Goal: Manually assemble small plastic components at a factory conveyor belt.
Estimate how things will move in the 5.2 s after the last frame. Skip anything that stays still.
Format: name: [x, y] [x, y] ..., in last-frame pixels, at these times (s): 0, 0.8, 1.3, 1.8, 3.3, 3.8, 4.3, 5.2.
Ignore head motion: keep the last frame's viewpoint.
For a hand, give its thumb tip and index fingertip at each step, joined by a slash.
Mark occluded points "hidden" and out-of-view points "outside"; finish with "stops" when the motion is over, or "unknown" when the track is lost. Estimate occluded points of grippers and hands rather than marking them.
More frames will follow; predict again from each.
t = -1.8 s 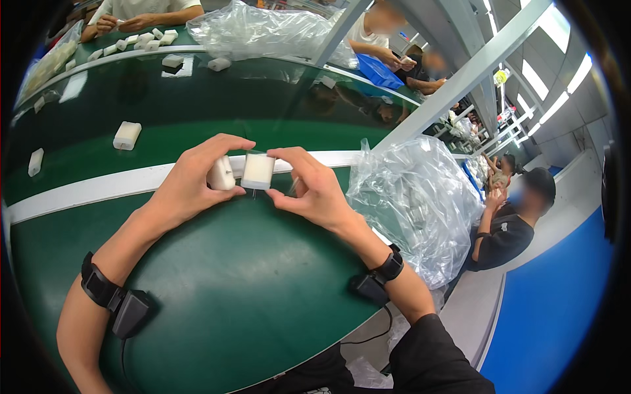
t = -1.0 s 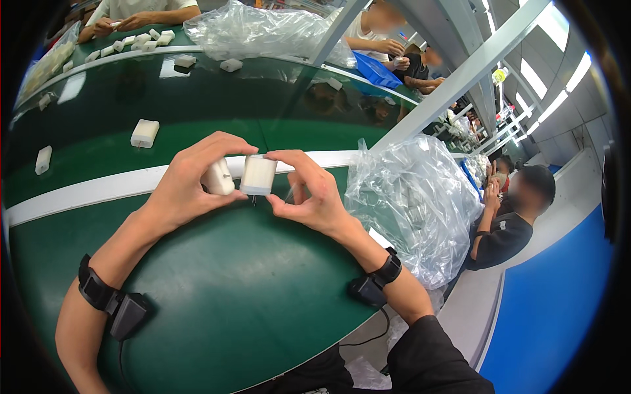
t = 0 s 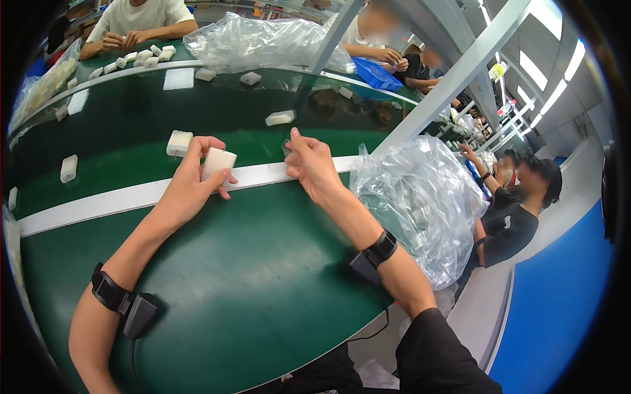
white plug charger: [219, 164] [221, 166] [216, 175] [232, 168] [241, 170] [239, 167] [237, 170] [243, 187]
clear plastic sleeve: [289, 150] [253, 166] [245, 163] [235, 168] [241, 170] [239, 167] [237, 170] [243, 187]
left hand: [230, 167]/[222, 142] [234, 169]/[231, 159] [231, 166]/[229, 168] [226, 170]/[221, 163] [231, 171]/[231, 166] [226, 166]/[225, 154] [226, 167]/[227, 158] [239, 203]/[244, 170]
right hand: [295, 127]/[287, 140] [259, 168]/[252, 155] [257, 167]/[251, 151] [254, 169]/[249, 156] [254, 175]/[251, 165] [251, 173]/[250, 163] [252, 173]/[249, 162] [252, 176]/[260, 153]

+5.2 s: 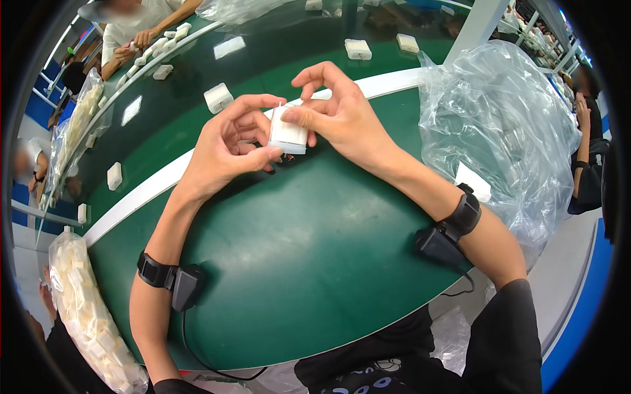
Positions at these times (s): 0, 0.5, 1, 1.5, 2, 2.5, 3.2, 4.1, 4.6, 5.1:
white plug charger: [289, 130] [280, 125] [277, 117] [273, 122] [270, 120] [281, 118] [243, 77] [268, 70] [272, 66] [275, 48]
clear plastic sleeve: [289, 130] [280, 125] [277, 116] [273, 122] [270, 120] [281, 118] [243, 77] [268, 70] [272, 66] [275, 48]
white plug charger: [114, 176] [114, 176] [114, 176] [114, 176] [114, 176] [114, 176] [114, 176] [165, 119] [155, 124] [185, 96]
left hand: [279, 150]/[281, 110] [272, 146]/[264, 101] [267, 138]/[261, 88] [262, 145]/[262, 91] [280, 148]/[266, 85] [277, 146]/[263, 123] [209, 111]/[198, 82] [221, 104]/[210, 91] [231, 100]/[220, 86] [223, 102]/[215, 83]
right hand: [286, 115]/[297, 86] [287, 151]/[271, 101] [291, 145]/[276, 85] [295, 145]/[279, 96] [285, 141]/[275, 87] [290, 140]/[281, 94] [315, 108]/[311, 87] [288, 82]/[256, 69] [299, 74]/[273, 56] [480, 143]/[485, 144]

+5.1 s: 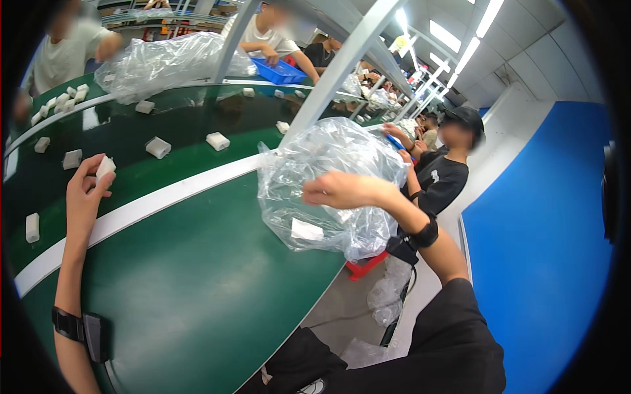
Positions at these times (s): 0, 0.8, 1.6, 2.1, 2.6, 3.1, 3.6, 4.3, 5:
white plug charger: [104, 169] [164, 186] [164, 165] [168, 170] [162, 172] [177, 165] [185, 160] [175, 168] [157, 172]
clear plastic sleeve: hidden hidden [149, 171] [149, 178] [148, 181] [141, 179] [140, 173] [138, 185] [138, 183]
left hand: [112, 180]/[106, 161] [150, 194]/[148, 175] [126, 179]/[125, 170] [127, 175]/[125, 172] [128, 178]/[128, 179] [131, 190]/[128, 186] [130, 185]/[124, 162] [123, 186]/[122, 179] [126, 188]/[125, 182]
right hand: [310, 200]/[315, 200] [278, 206]/[260, 185] [153, 168]/[146, 159] [151, 175]/[146, 166] [150, 180]/[144, 169] [146, 184]/[139, 169] [144, 188]/[143, 161] [144, 185]/[138, 175] [144, 188]/[139, 175]

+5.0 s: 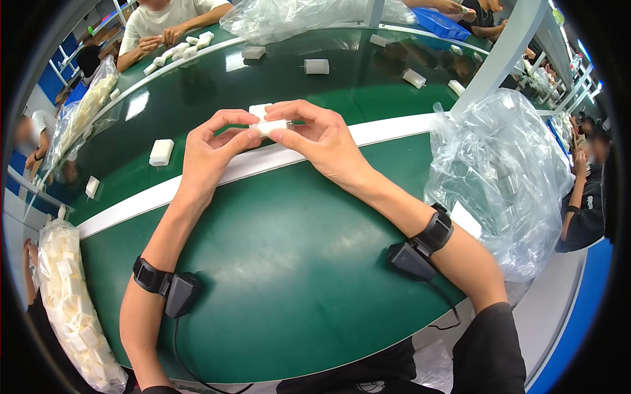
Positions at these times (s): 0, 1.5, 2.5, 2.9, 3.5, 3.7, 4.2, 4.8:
white plug charger: [269, 129] [262, 136] [259, 135] [266, 136] [265, 127] [264, 128] [318, 92] [337, 74]
clear plastic sleeve: [269, 129] [262, 136] [259, 135] [266, 136] [265, 127] [264, 128] [318, 92] [337, 74]
white plug charger: [161, 152] [161, 152] [161, 152] [161, 152] [161, 152] [161, 152] [161, 152] [241, 121]
left hand: [254, 133]/[254, 125] [263, 159]/[259, 119] [265, 161]/[259, 111] [263, 160]/[260, 118] [266, 152]/[254, 131] [262, 153]/[257, 107] [253, 134]/[253, 109] [255, 121]/[253, 105]
right hand: [275, 135]/[270, 120] [273, 152]/[271, 113] [271, 159]/[267, 110] [277, 156]/[275, 113] [278, 150]/[275, 109] [281, 149]/[273, 106] [308, 115]/[323, 77] [261, 140]/[267, 99]

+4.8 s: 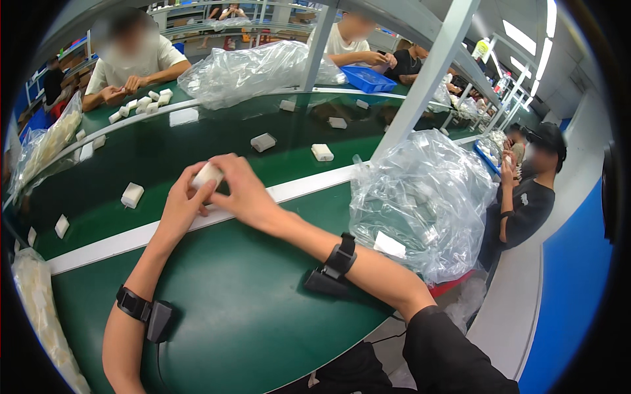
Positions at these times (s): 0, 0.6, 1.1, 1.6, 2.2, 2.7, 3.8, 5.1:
white plug charger: [206, 177] [206, 173] [210, 179] [217, 184] [229, 181] [237, 186] [248, 183] [246, 186]
clear plastic sleeve: hidden hidden hidden [247, 174] [231, 174] [229, 177] [226, 182] [227, 187]
left hand: [209, 178]/[206, 165] [198, 166]/[209, 167] [197, 169]/[209, 167] [216, 180]/[222, 179] [209, 179]/[212, 179] [208, 178]/[210, 177] [217, 188]/[214, 175] [213, 190]/[216, 178]
right hand: [213, 194]/[218, 160] [412, 199]/[416, 195] [402, 198]/[415, 180] [244, 183]/[256, 168] [236, 179]/[229, 160] [235, 184]/[228, 170] [229, 193]/[226, 175] [236, 185]/[232, 178]

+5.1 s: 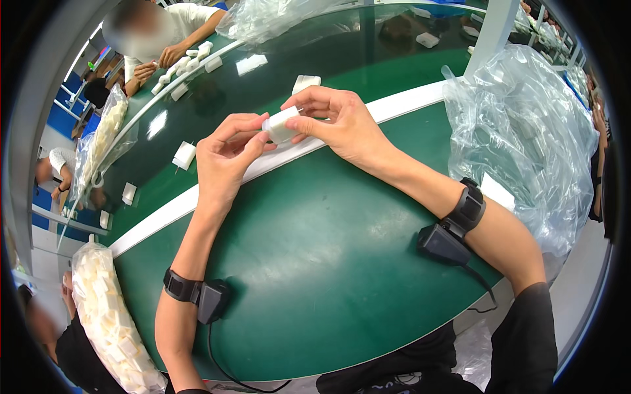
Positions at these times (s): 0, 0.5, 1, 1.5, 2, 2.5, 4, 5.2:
white plug charger: [282, 125] [282, 123] [275, 123] [285, 131] [283, 146] [278, 127] stops
clear plastic sleeve: [282, 125] [282, 123] [275, 123] [285, 131] [283, 146] [278, 127] stops
left hand: [264, 133]/[267, 117] [264, 130]/[267, 122] [257, 127]/[257, 113] [265, 135]/[270, 124] [274, 163]/[274, 119] [275, 148]/[266, 105] [284, 148]/[267, 125] [270, 147]/[267, 102]
right hand: [290, 122]/[287, 113] [289, 126]/[285, 120] [282, 128]/[276, 113] [285, 122]/[282, 120] [275, 132]/[283, 108] [288, 149]/[279, 108] [291, 146]/[282, 105] [295, 148]/[278, 106]

